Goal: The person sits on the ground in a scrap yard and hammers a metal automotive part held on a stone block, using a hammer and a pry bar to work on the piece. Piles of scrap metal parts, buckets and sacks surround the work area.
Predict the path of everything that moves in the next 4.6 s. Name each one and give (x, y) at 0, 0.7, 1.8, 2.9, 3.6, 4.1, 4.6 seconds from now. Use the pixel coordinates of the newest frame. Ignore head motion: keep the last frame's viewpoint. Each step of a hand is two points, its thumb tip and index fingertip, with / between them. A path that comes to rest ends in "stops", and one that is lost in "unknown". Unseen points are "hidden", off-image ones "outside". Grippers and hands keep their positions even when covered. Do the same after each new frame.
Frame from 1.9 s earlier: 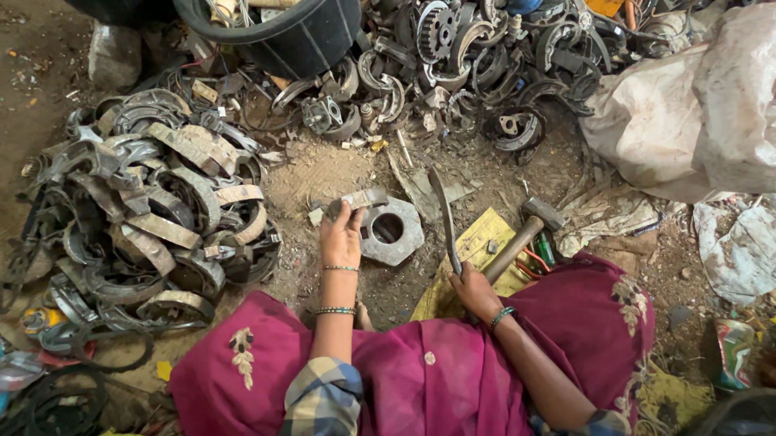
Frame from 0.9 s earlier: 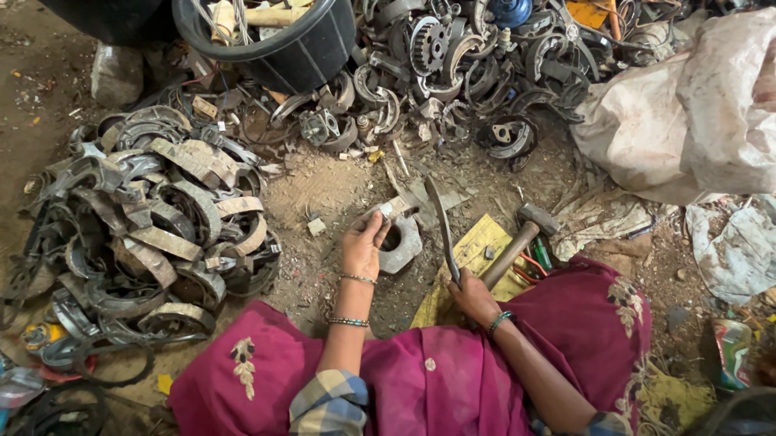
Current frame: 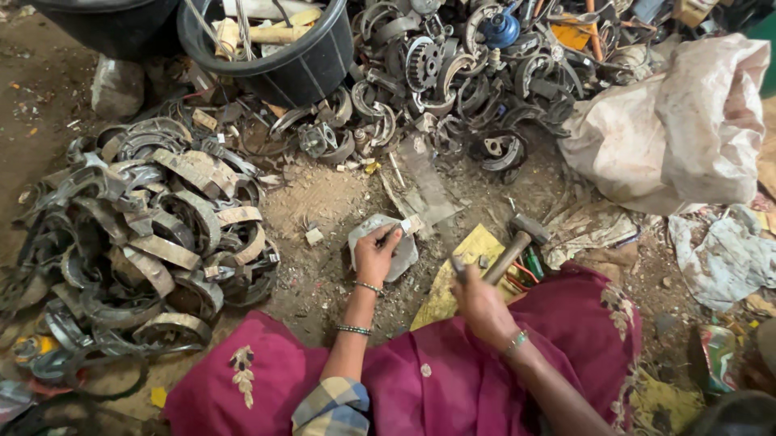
curved metal machete blade: (439, 218) (435, 227) (430, 235) (412, 237) (438, 219) (456, 222) (430, 216)
curved metal brake shoe: (401, 229) (395, 225) (386, 224) (395, 233) stops
left hand: (400, 230)/(398, 226) (389, 227)/(387, 223) (381, 227)/(378, 222) (409, 271)/(401, 261) (408, 269)/(401, 260) (411, 268)/(402, 261) (400, 264)/(395, 262)
right hand: (459, 285)/(470, 278) (451, 284)/(461, 275) (453, 281)/(463, 271) (436, 286)/(442, 275) (439, 285)/(448, 274) (441, 279)/(451, 274) (436, 274)/(446, 266)

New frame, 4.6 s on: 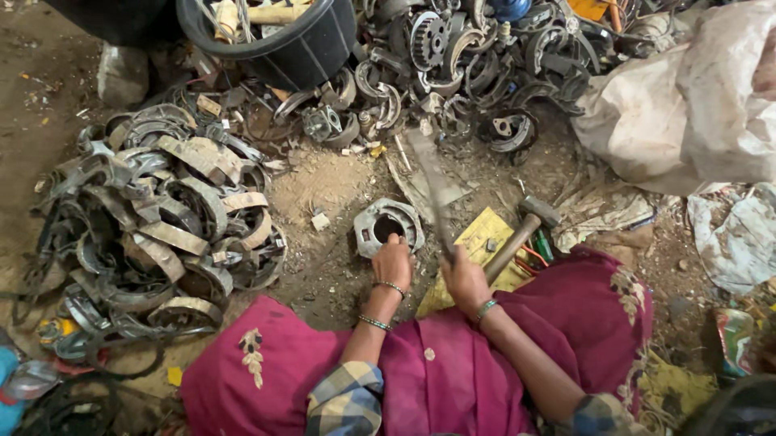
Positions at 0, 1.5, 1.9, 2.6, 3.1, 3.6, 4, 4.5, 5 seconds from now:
curved metal machete blade: (436, 200) (425, 209) (422, 215) (493, 181) (471, 202) (457, 203) (436, 207) (434, 212) (425, 219)
left hand: (407, 248)/(402, 246) (400, 245)/(398, 247) (400, 245)/(398, 247) (398, 249)/(397, 252) (396, 249)/(395, 251) (398, 246)/(395, 250) (397, 247)/(391, 245) (407, 245)/(401, 225) (405, 242)/(398, 223)
right hand: (443, 258)/(453, 250) (443, 264)/(453, 257) (439, 261)/(450, 255) (463, 251)/(471, 247) (453, 260)/(463, 254) (446, 260)/(454, 256) (444, 264)/(456, 258) (439, 262)/(450, 260) (432, 265)/(445, 259)

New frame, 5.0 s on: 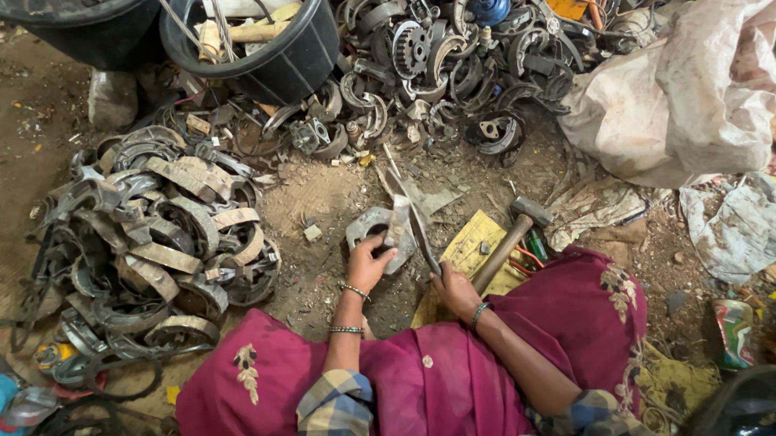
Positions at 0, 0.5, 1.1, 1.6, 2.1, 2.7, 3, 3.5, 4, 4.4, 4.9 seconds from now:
curved metal machete blade: (417, 225) (467, 205) (408, 222) (422, 204) (419, 221) (412, 230) (485, 162) (461, 176) (433, 200) (417, 212) (435, 229)
curved metal brake shoe: (396, 224) (407, 237) (391, 234) (396, 234) (394, 236) (398, 234) (399, 232) (398, 232) (399, 232) (398, 233) (386, 222)
left hand: (398, 249)/(390, 230) (401, 260)/(396, 239) (403, 253)/(389, 237) (386, 259)/(377, 234) (385, 253)/(378, 236) (384, 253)/(380, 241) (386, 256)/(380, 235) (383, 253)/(379, 235) (381, 251)/(380, 238) (386, 255)/(378, 238) (397, 254)/(378, 221)
right hand: (427, 270)/(439, 264) (450, 251)/(461, 255) (427, 271)/(440, 266) (436, 263)/(445, 258) (446, 268)/(457, 260) (449, 273)/(457, 266) (466, 257)/(473, 248) (469, 258)/(479, 252) (456, 267)/(468, 259) (445, 268)/(455, 262) (445, 273)/(458, 269)

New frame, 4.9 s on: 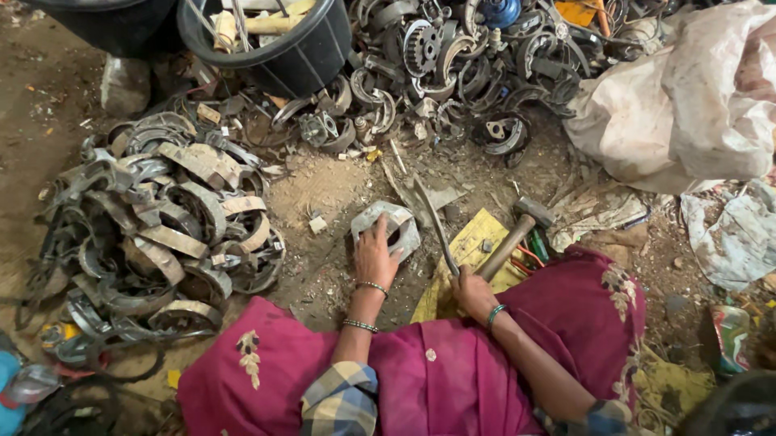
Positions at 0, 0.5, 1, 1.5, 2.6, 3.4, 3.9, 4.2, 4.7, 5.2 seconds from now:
curved metal machete blade: (438, 228) (436, 229) (435, 228) (436, 230) (435, 210) (534, 159) (441, 181) (503, 166) (587, 133) (494, 140)
left hand: (400, 250)/(382, 217) (399, 223)/(394, 215) (379, 218)/(377, 210) (391, 225)/(383, 219) (387, 221)/(389, 221) (387, 223)/(390, 221) (398, 227)/(397, 223) (399, 227)/(402, 226) (399, 224)/(402, 224) (393, 223)/(396, 222)
right hand: (446, 271)/(459, 267) (446, 275)/(460, 271) (447, 276)/(460, 272) (446, 279)/(459, 271) (447, 271)/(457, 258) (479, 262)/(489, 252) (460, 270)/(470, 255) (469, 258)/(479, 245) (482, 249)/(490, 242) (487, 248)/(495, 238)

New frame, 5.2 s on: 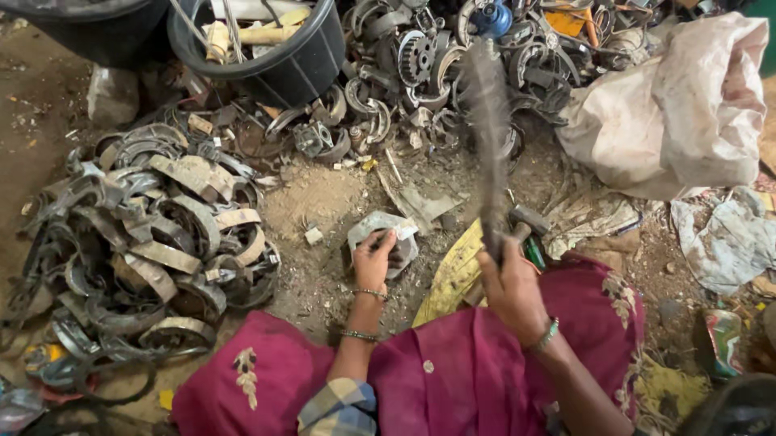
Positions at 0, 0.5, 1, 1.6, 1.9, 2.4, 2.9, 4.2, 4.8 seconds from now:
curved metal machete blade: (491, 151) (435, 224) (409, 223) (516, 145) (423, 230) (452, 181) (571, 158) (638, 149) (575, 188)
curved metal brake shoe: (395, 233) (384, 232) (379, 232) (396, 239) (409, 255) (393, 238) (396, 238) (398, 238) (391, 236)
left hand: (390, 234)/(392, 233) (377, 234)/(379, 236) (376, 232)/(378, 237) (380, 234)/(382, 243) (403, 242)/(405, 246) (382, 236)/(387, 241) (387, 234)/(390, 237) (388, 235)/(391, 239) (376, 234)/(381, 237)
right hand: (486, 260)/(494, 249) (457, 282)/(466, 272) (437, 273)/(446, 265) (475, 265)/(480, 257) (448, 288)/(456, 274) (453, 275)/(461, 262) (480, 266)/(486, 257) (495, 253)/(497, 247) (471, 277)/(476, 266)

